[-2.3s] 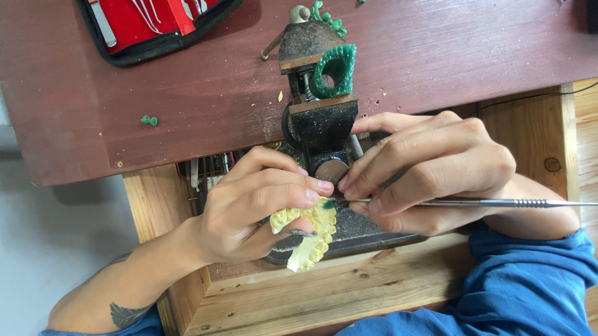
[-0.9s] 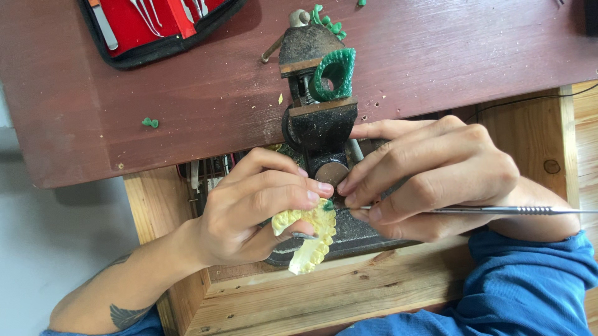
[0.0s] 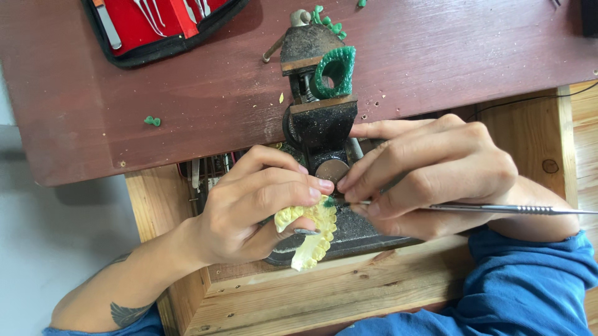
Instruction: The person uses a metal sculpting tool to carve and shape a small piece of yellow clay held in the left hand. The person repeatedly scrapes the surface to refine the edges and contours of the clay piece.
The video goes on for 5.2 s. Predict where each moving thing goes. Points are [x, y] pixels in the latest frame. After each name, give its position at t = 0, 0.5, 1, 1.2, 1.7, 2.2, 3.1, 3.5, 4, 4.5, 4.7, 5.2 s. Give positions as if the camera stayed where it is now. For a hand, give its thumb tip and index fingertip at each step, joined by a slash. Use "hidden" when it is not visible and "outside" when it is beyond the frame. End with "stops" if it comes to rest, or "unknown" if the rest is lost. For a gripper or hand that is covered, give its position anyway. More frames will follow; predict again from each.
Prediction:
yellow dental model with green wax: [314, 226] [316, 228] [321, 230] [322, 230] [317, 227] [315, 227] [303, 252] [316, 214] [316, 207] [314, 208] [314, 208] [307, 210]
metal sculpting tool: [472, 207] [472, 206] [470, 214] [473, 212] [465, 182] [466, 177] [508, 183] [466, 195] [460, 211] [457, 219] stops
left hand: [313, 220]/[315, 194] [313, 219]/[318, 194] [319, 226]/[320, 198] [322, 225]/[321, 198] [314, 222]/[313, 197] [313, 224]/[312, 196] [274, 245]/[289, 243] [309, 227]/[317, 221] [327, 222]/[312, 215] [328, 222]/[316, 215] stops
right hand: [374, 219]/[379, 215] [368, 218]/[378, 215] [362, 211]/[379, 214] [363, 213]/[384, 216] [373, 212]/[388, 208] [371, 214]/[384, 206] [391, 220]/[417, 209] [358, 223]/[383, 214] [358, 221]/[377, 218] [363, 226]/[378, 222] stops

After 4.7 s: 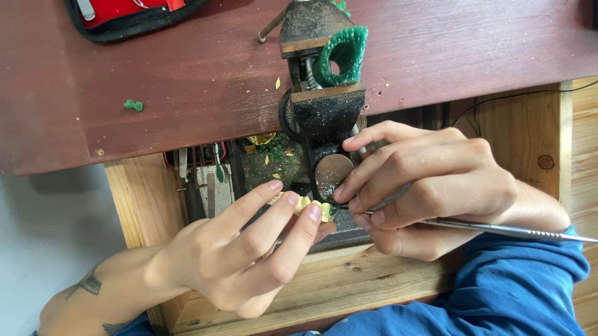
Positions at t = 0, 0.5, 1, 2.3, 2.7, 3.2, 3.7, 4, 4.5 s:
metal sculpting tool: [472, 226] [475, 225] [482, 220] [484, 230] [484, 228] [492, 236] [470, 234] [465, 232] [467, 220]
left hand: [329, 221]/[316, 211] [330, 219]/[318, 211] [330, 222]/[321, 217] [328, 221]/[319, 212] [326, 218]/[317, 212] [334, 225]/[325, 210] [312, 214]/[308, 210] [312, 213]/[300, 213] [309, 214]/[298, 215]
right hand: [367, 233]/[382, 227] [366, 231]/[383, 227] [360, 228]/[389, 226] [359, 237]/[381, 233] [362, 237]/[379, 235] [382, 250]/[385, 238] [392, 243]/[381, 237] [383, 241]/[383, 234] [369, 237]/[383, 230]

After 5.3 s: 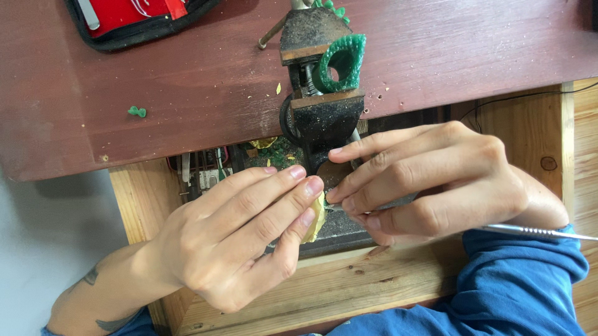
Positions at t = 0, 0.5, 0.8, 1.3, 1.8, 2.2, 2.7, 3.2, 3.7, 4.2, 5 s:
metal sculpting tool: [464, 225] [466, 225] [466, 224] [471, 228] [472, 225] [472, 224] [473, 226] [473, 231] [483, 228] [460, 225] [458, 222]
left hand: [312, 222]/[294, 227] [315, 221]/[292, 228] [314, 223]/[293, 228] [317, 223]/[295, 233] [318, 222]/[296, 232] [318, 224]/[299, 233] [317, 225]/[305, 229] [317, 231]/[301, 235] [317, 223]/[298, 226] [298, 225]/[305, 208] [308, 217]/[305, 209]
right hand: [366, 240]/[381, 234] [364, 236]/[384, 234] [370, 245]/[386, 235] [357, 230]/[397, 232] [376, 242]/[384, 228] [367, 238]/[384, 226] [367, 238]/[381, 230] [365, 241]/[383, 234] [384, 246]/[388, 234] [368, 242]/[380, 236] [373, 242]/[376, 237]

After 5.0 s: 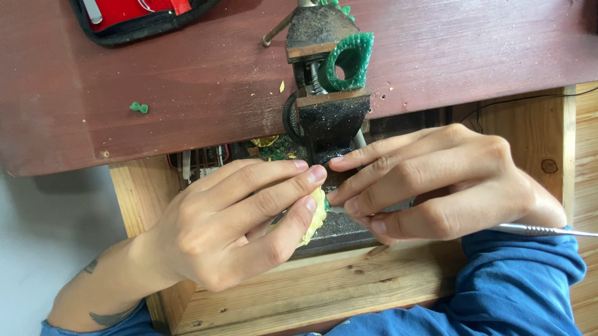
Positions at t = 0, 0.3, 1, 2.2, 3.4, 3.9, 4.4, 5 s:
metal sculpting tool: [464, 224] [466, 225] [467, 229] [474, 228] [478, 226] [478, 229] [479, 224] [482, 220]
right hand: [378, 243]/[380, 238] [377, 242]/[381, 239] [372, 243]/[381, 241] [370, 250]/[389, 235] [369, 249]/[380, 230] [376, 255]/[380, 234] [367, 244]/[378, 225] [357, 233]/[380, 224]

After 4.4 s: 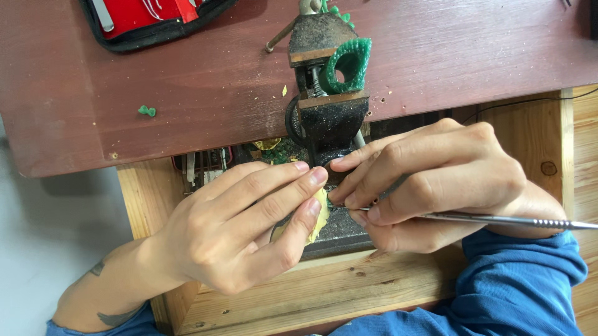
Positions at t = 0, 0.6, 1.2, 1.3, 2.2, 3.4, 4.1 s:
metal sculpting tool: [472, 217] [475, 214] [475, 225] [472, 226] [456, 244] [451, 254] [456, 252]
left hand: [319, 209]/[312, 211] [319, 211]/[312, 211] [319, 211]/[313, 209] [319, 212]/[313, 211] [309, 227]/[310, 221] [311, 226]/[308, 225] [320, 225]/[310, 225]
right hand: [365, 239]/[376, 221] [356, 228]/[378, 219] [373, 244]/[383, 231] [372, 243]/[391, 233] [359, 230]/[382, 234] [357, 229]/[374, 240] [364, 241]/[375, 238]

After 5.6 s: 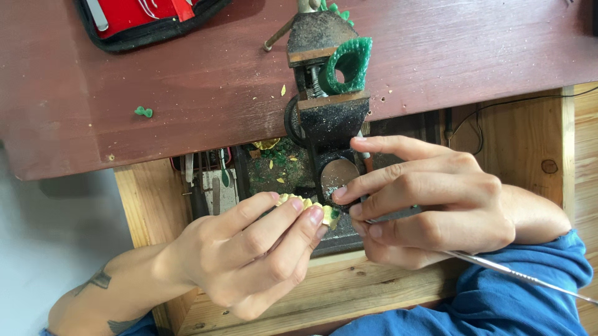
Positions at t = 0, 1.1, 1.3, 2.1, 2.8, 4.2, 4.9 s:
yellow dental model with green wax: [309, 205] [312, 207] [311, 262] [464, 329] [436, 291] [339, 216] [333, 215]
metal sculpting tool: [464, 258] [483, 252] [483, 244] [306, 285] [274, 271] [504, 187] [487, 168]
left hand: [323, 231]/[316, 226] [321, 228]/[318, 227] [301, 295]/[317, 303] [472, 313]/[460, 275] [442, 265]/[416, 241] [310, 225]/[325, 208] [308, 211]/[325, 192]
right hand: [360, 234]/[380, 236] [372, 244]/[382, 234] [340, 230]/[355, 228] [254, 200]/[252, 233] [216, 187]/[239, 222] [388, 223]/[393, 209] [372, 215]/[389, 206]

